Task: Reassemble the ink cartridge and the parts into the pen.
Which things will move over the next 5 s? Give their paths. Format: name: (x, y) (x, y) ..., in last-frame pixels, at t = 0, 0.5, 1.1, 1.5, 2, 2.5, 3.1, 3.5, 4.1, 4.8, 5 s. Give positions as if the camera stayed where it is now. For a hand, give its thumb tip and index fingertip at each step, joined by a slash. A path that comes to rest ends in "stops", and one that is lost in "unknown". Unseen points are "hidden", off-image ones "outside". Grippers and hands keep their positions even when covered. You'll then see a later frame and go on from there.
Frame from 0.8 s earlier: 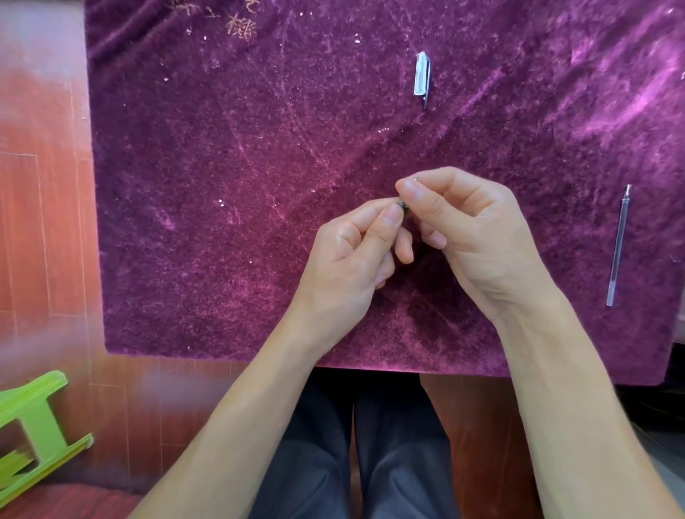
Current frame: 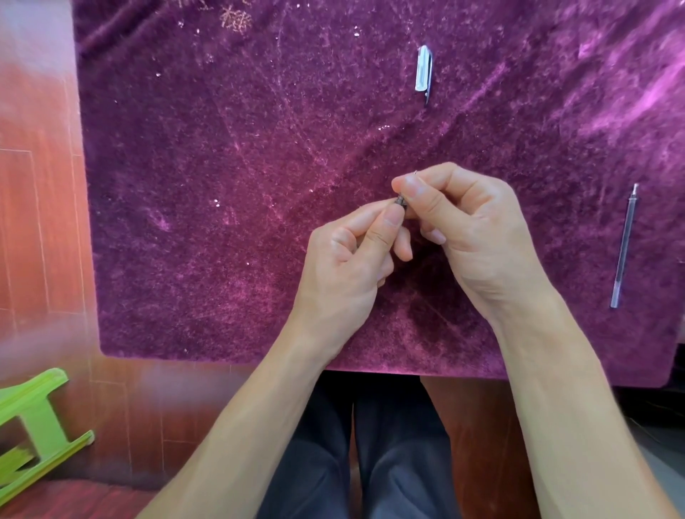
black pen with metal tip: (400, 203) (372, 170) (369, 119) (383, 122) (402, 178) (403, 210) (406, 219) (401, 223) (402, 228) (391, 218) (381, 209)
clear pen cap with black clip: (424, 71) (424, 71) (419, 60) (419, 63) (440, 135) (448, 161) (434, 183) (422, 192) (421, 198) (398, 180) (387, 170)
left hand: (388, 211)/(417, 228) (367, 179)/(386, 172) (367, 127)/(380, 130) (374, 130)/(389, 126) (390, 189)/(403, 183) (388, 220)/(406, 213) (388, 229)/(405, 222) (381, 233)/(388, 233) (386, 237)/(392, 239) (396, 232)/(389, 221) (389, 220)/(380, 208)
right hand: (410, 189)/(402, 198) (424, 108)/(421, 103) (418, 58)/(421, 34) (421, 68)/(421, 47) (460, 121)/(455, 113) (467, 150)/(468, 140) (451, 173)/(449, 158) (435, 188)/(433, 171) (432, 197)/(430, 181) (413, 187)/(415, 156) (434, 219)/(424, 208)

